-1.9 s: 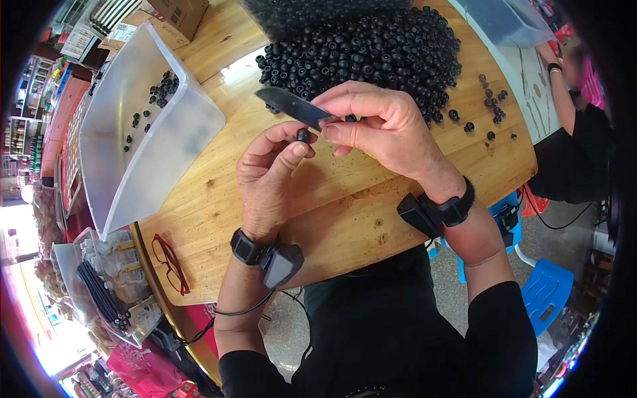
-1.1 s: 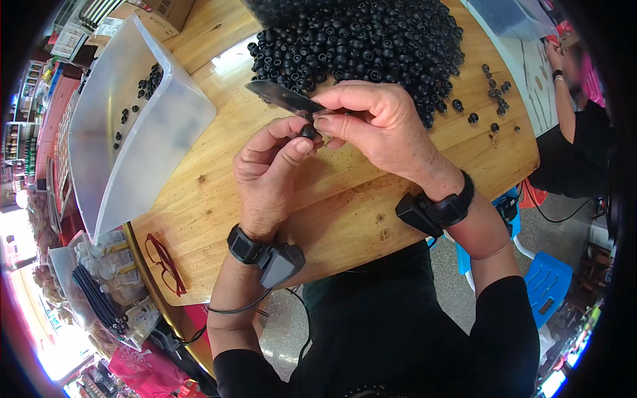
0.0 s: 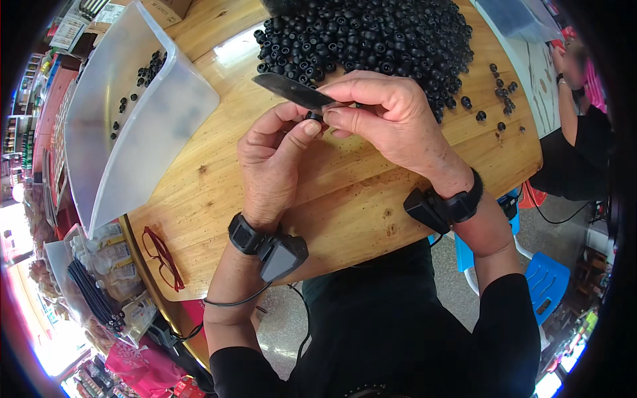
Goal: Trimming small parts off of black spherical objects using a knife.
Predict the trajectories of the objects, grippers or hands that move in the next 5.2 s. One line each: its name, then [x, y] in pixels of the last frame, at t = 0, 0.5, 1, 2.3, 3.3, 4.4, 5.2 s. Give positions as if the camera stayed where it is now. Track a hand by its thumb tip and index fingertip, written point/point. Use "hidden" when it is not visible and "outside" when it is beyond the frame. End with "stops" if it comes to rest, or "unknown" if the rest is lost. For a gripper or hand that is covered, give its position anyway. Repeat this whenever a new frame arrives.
yellow-handled knife: [322, 101] [337, 89] [337, 89] [376, 53] [347, 71] [339, 83] [339, 83]
black bead: hidden hidden hidden hidden [303, 91] [325, 109] [326, 106]
left hand: [311, 126]/[308, 100] [308, 130]/[309, 105] [314, 133]/[314, 107] [332, 102]/[330, 92] [308, 106]/[304, 75] [326, 123]/[321, 97] [327, 117]/[322, 90]
right hand: [334, 112]/[321, 97] [339, 101]/[326, 85] [342, 104]/[326, 87] [373, 56]/[359, 39] [347, 84]/[336, 69] [343, 99]/[329, 87] [343, 93]/[332, 82]

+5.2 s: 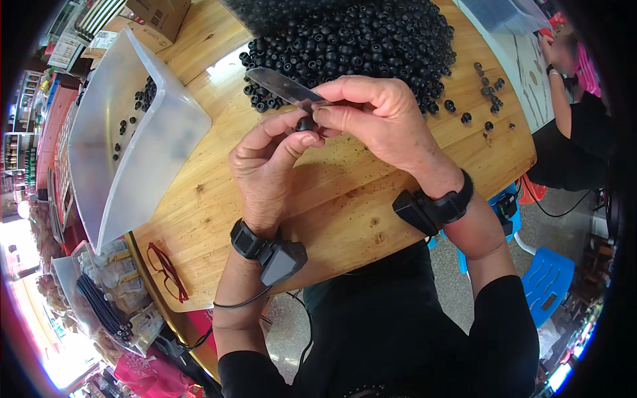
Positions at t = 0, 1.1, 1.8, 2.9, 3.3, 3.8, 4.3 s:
yellow-handled knife: [315, 102] [323, 88] [349, 63] [349, 62] [318, 102] [316, 98] [312, 103]
black bead: hidden hidden hidden [320, 119] [304, 120] [302, 122] [309, 127]
left hand: [308, 135]/[301, 110] [311, 140]/[304, 102] [112, 101]/[97, 84] [322, 131]/[318, 112] [306, 133]/[301, 109] [307, 134]/[302, 112] [311, 138]/[306, 116]
right hand: [319, 112]/[309, 102] [327, 99]/[313, 91] [349, 69]/[336, 52] [350, 69]/[336, 55] [323, 113]/[309, 100] stops

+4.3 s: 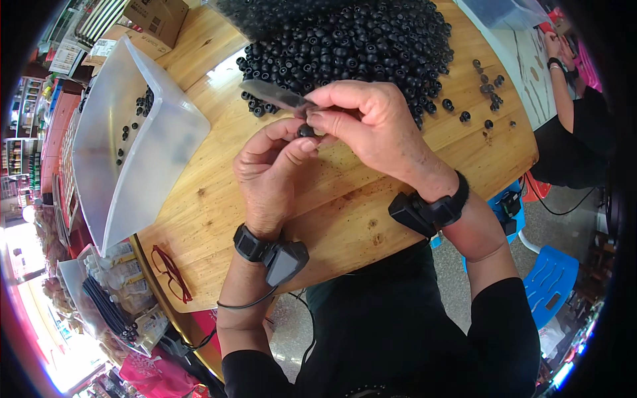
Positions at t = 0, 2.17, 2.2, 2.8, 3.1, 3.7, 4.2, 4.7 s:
yellow-handled knife: [307, 107] [311, 108] [310, 110] [315, 102] [320, 101] [321, 93] [375, 49] [374, 41]
black bead: [306, 131] [305, 124] [304, 124] [309, 126] [302, 125] [298, 124] [130, 102] hidden
left hand: [307, 142]/[302, 120] [307, 131]/[307, 116] [306, 131]/[306, 117] [309, 134]/[310, 117] [302, 135]/[304, 111] [301, 135]/[296, 113] [133, 107]/[119, 92] [338, 145]/[346, 132]
right hand: [313, 118]/[304, 109] [318, 117]/[306, 110] [317, 119]/[305, 112] [319, 110]/[310, 104] [321, 107]/[307, 99] [324, 97]/[310, 87] [376, 40]/[360, 27] [370, 39]/[356, 30]

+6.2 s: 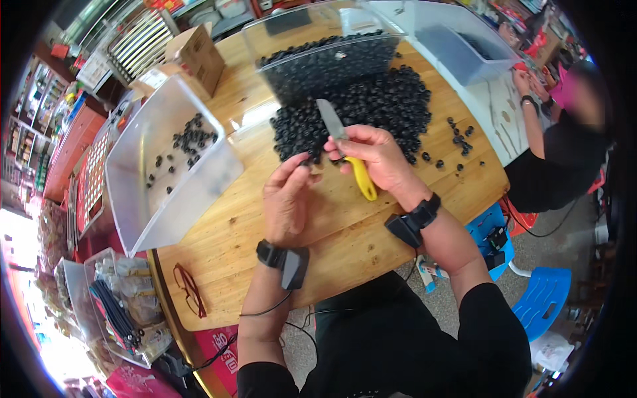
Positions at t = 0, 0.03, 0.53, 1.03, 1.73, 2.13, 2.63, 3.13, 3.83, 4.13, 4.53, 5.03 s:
yellow-handled knife: [342, 142] [342, 143] [334, 152] [321, 150] [318, 153] [323, 151] [323, 156] [327, 155] [329, 147] [329, 147] [329, 150] [359, 113]
black bead: [307, 162] [307, 162] [309, 163] [303, 163] [311, 163] [314, 166] [318, 168] [319, 169] [320, 170] [320, 171] [319, 171] [252, 149]
left hand: [305, 169]/[306, 156] [308, 169]/[309, 156] [308, 169]/[312, 153] [306, 173]/[306, 151] [312, 171]/[312, 155] [312, 173]/[311, 156] [315, 176]/[313, 160] [315, 176]/[317, 161] [315, 177]/[323, 159] [316, 177]/[322, 157] [315, 177]/[321, 159] [254, 155]/[246, 138]
right hand: [342, 142]/[333, 138] [343, 143]/[333, 140] [336, 155]/[325, 150] [323, 156]/[313, 147] [322, 160]/[314, 152] [326, 157]/[315, 148] [327, 163]/[316, 155] [329, 160]/[320, 156] [332, 154]/[320, 150] [332, 154]/[320, 148] [332, 156]/[321, 151] [359, 107]/[347, 103]

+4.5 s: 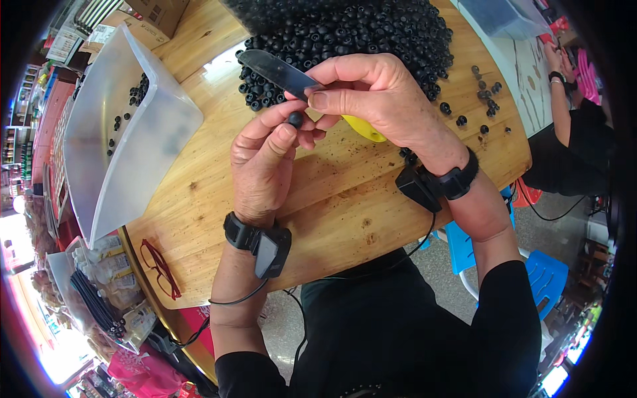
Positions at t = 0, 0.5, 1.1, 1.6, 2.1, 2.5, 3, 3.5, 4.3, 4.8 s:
yellow-handled knife: [310, 90] [358, 38] [347, 46] [335, 55] [324, 66] [302, 92] [302, 95] [300, 106] [301, 105] [300, 110]
black bead: [295, 119] [190, 97] hidden hidden hidden hidden hidden hidden hidden hidden
black bead: hidden hidden hidden hidden [281, 100] [278, 123] [278, 117] [287, 126] stops
left hand: [288, 130]/[299, 102] [192, 106]/[180, 83] [234, 80]/[230, 73] [287, 93]/[280, 87] [289, 111]/[283, 83] [265, 129]/[275, 110] [263, 125]/[280, 103] [269, 132]/[292, 109] [276, 135]/[285, 109] [287, 136]/[290, 113]
right hand: [314, 98]/[297, 91] [358, 30]/[340, 24] [348, 36]/[330, 34] [332, 46]/[317, 46] [319, 62]/[304, 60] [307, 101]/[290, 92] [310, 109]/[293, 96] [307, 115]/[292, 106] [307, 119]/[288, 103] [306, 122]/[290, 108]

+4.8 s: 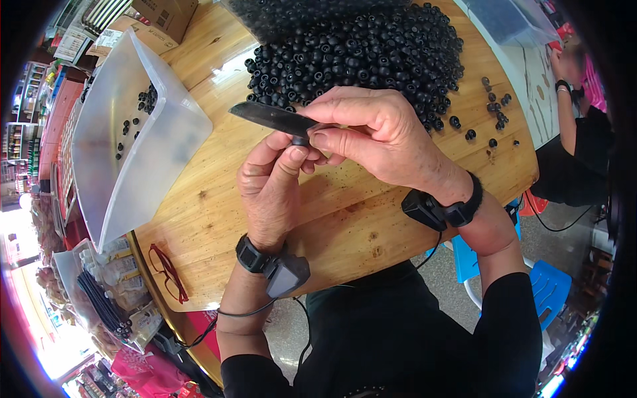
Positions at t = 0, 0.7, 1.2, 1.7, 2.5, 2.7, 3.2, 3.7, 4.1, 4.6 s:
yellow-handled knife: [310, 127] [313, 128] [316, 123] [313, 128] [316, 114] [322, 92] [332, 81] [330, 82] [327, 92] [316, 125]
black bead: [300, 141] [303, 142] [305, 145] [306, 149] [298, 146] [273, 141] hidden hidden hidden hidden
black bead: hidden hidden hidden hidden hidden [297, 129] [297, 129] [295, 130] [308, 141] [293, 148]
left hand: [296, 150]/[300, 128] [299, 152]/[300, 130] [299, 156]/[304, 131] [299, 160]/[305, 136] [290, 156]/[304, 126] [273, 155]/[274, 122] [141, 100]/[124, 89] [292, 138]/[295, 121] [309, 152]/[304, 131] [305, 160]/[292, 133]
right hand: [315, 139]/[300, 125] [322, 143]/[302, 129] [321, 132]/[306, 124] [323, 136]/[303, 125] [322, 127]/[302, 110] [325, 106]/[307, 89] [333, 90]/[316, 75] [330, 89]/[313, 80] [326, 100]/[310, 85] [322, 137]/[303, 123]

